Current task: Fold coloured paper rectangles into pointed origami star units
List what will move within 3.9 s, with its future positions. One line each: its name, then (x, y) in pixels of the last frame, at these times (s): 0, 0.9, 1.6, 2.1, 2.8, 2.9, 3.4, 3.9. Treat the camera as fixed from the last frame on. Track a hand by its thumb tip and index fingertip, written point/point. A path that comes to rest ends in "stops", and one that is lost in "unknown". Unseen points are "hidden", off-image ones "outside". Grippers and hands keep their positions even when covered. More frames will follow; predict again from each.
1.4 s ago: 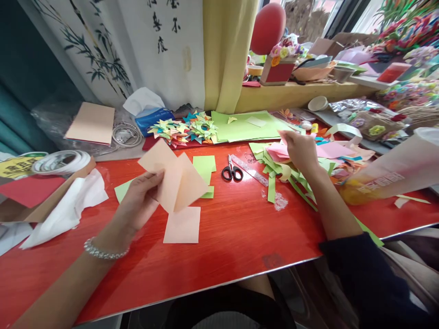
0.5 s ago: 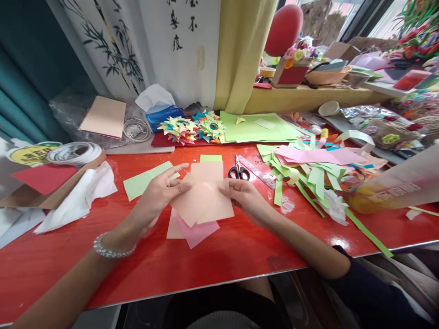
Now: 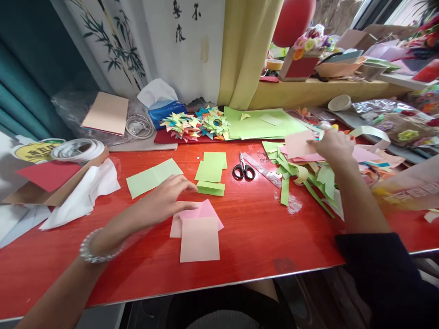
peach paper square: (176, 226) (176, 226) (176, 226) (176, 226) (176, 226) (176, 226) (173, 230) (195, 189)
pink paper square: (204, 211) (208, 191) (203, 205) (206, 191) (227, 173) (225, 176) (235, 162) (219, 179)
light green paper squares: (154, 178) (166, 171) (161, 171) (170, 179) (199, 178) (202, 179) hidden hidden
left hand: (200, 205)/(198, 196) (167, 183)/(166, 184) (160, 171)/(154, 159) (169, 179)/(163, 173) (192, 178)/(185, 177) (199, 182)/(189, 182) (178, 219)/(175, 209) (195, 177)/(196, 173)
right hand: (304, 128)/(321, 123) (220, 193)/(233, 202) (214, 206)/(223, 209) (220, 193)/(227, 197) (232, 172)/(229, 174) (229, 175)/(221, 175) (243, 165)/(233, 168) (229, 172)/(223, 160)

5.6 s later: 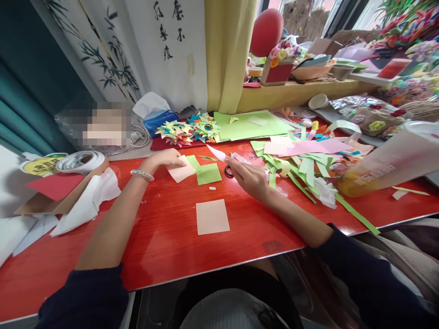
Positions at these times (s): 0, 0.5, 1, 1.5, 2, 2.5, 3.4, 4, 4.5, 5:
pink paper square: (217, 154) (206, 173) (211, 141) (204, 160) (213, 168) (213, 163) (215, 164) (212, 163) (211, 163) (211, 159)
stack of green paper squares: (209, 174) (211, 161) (203, 144) (209, 143) (213, 150) (213, 152) (217, 154) (212, 156) (211, 153) (212, 146)
left hand: (185, 166)/(178, 165) (185, 164)/(182, 165) (188, 162)/(186, 162) (207, 155)/(205, 148) (212, 161)/(207, 147) (208, 161)/(201, 139) (210, 159)/(210, 143) (206, 167)/(206, 146) (208, 167)/(206, 146) (210, 155)/(209, 142)
right hand: (234, 167)/(222, 161) (214, 181)/(207, 172) (227, 158)/(210, 150) (213, 161)/(217, 140) (217, 163)/(219, 152) (221, 168)/(222, 143) (224, 159)/(228, 136) (220, 166)/(220, 142) (221, 163)/(216, 155) (223, 158)/(223, 163)

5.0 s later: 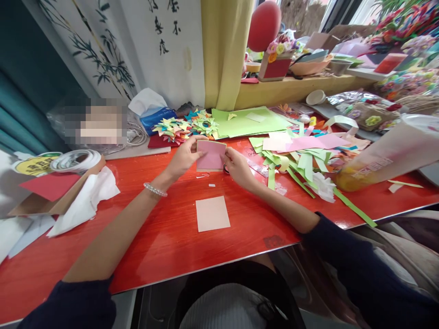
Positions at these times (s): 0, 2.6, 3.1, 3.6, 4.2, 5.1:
peach paper square (folded into a unit): (213, 214) (213, 214) (213, 214) (215, 210) (205, 180) (201, 176)
pink paper square: (211, 155) (193, 164) stops
stack of green paper squares: (211, 143) (187, 172) stops
left hand: (209, 152)/(208, 139) (191, 157)/(196, 154) (198, 185)/(206, 181) (214, 223)/(219, 215) (199, 189)/(202, 185) (198, 178)/(202, 172)

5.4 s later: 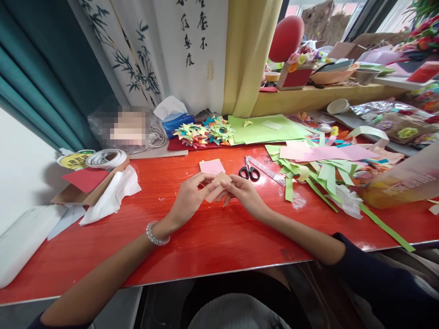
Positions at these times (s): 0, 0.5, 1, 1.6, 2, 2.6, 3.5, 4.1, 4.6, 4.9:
peach paper square (folded into a unit): (217, 187) (217, 191) (215, 197) (172, 160) (178, 182) stops
pink paper square: (212, 167) (212, 167) (212, 167) (212, 167) (212, 167) (212, 167) (210, 175) (218, 174) (219, 179) (219, 178)
left hand: (218, 182)/(219, 182) (220, 184)/(221, 185) (217, 181)/(216, 185) (167, 149)/(166, 151) (191, 171)/(186, 179) (199, 171)/(199, 175) (207, 185)/(210, 177) (211, 175)/(210, 176) (213, 178)/(211, 174) (217, 182)/(214, 171)
right hand: (221, 182)/(221, 187) (221, 183)/(223, 189) (217, 187)/(221, 198) (205, 225)/(214, 234) (215, 195)/(217, 202) (222, 173)/(218, 169) (224, 179)/(223, 186) (225, 170)/(213, 173) (220, 177)/(217, 181) (222, 174)/(218, 178)

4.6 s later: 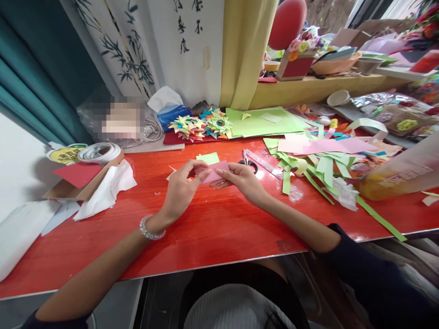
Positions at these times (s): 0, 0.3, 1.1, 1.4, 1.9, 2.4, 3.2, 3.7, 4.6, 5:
pink paper square: (215, 173) (214, 172) (216, 175) (208, 195) (211, 188) (206, 195) (179, 177) (162, 166) stops
green paper square: (208, 159) (208, 159) (208, 159) (208, 159) (208, 159) (208, 159) (208, 159) (208, 159) (214, 168) (214, 165)
left hand: (209, 172)/(207, 168) (213, 175)/(210, 164) (211, 174)/(211, 168) (216, 180)/(215, 183) (210, 171)/(209, 172) (208, 174)/(207, 180) unknown
right hand: (216, 170)/(213, 174) (218, 167)/(214, 171) (217, 168)/(216, 175) (208, 185)/(213, 193) (216, 172)/(215, 178) (208, 184)/(206, 190) (194, 212)/(198, 218) (226, 169)/(220, 161) (223, 166)/(220, 168) (224, 168)/(223, 164)

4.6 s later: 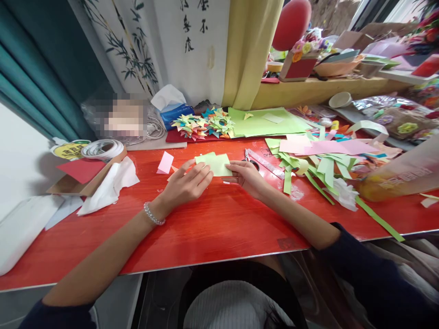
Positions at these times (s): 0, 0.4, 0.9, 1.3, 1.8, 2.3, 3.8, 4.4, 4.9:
green paper square: (219, 165) (218, 161) (217, 163) (220, 163) (222, 167) (221, 168) (214, 199) (179, 134) (186, 150)
left hand: (202, 179)/(215, 175) (209, 168)/(208, 169) (207, 167)/(206, 169) (212, 171)/(209, 165) (215, 173)/(212, 164) (217, 175)/(214, 169) (218, 178)/(215, 183) (167, 138)/(166, 139) (184, 149)/(183, 152)
right hand: (225, 164)/(222, 166) (227, 166)/(225, 163) (219, 173)/(218, 158) (224, 165)/(223, 162) (226, 164)/(226, 167) (225, 166)/(224, 168) (210, 184)/(219, 194) (202, 206)/(211, 214) (221, 166)/(216, 157)

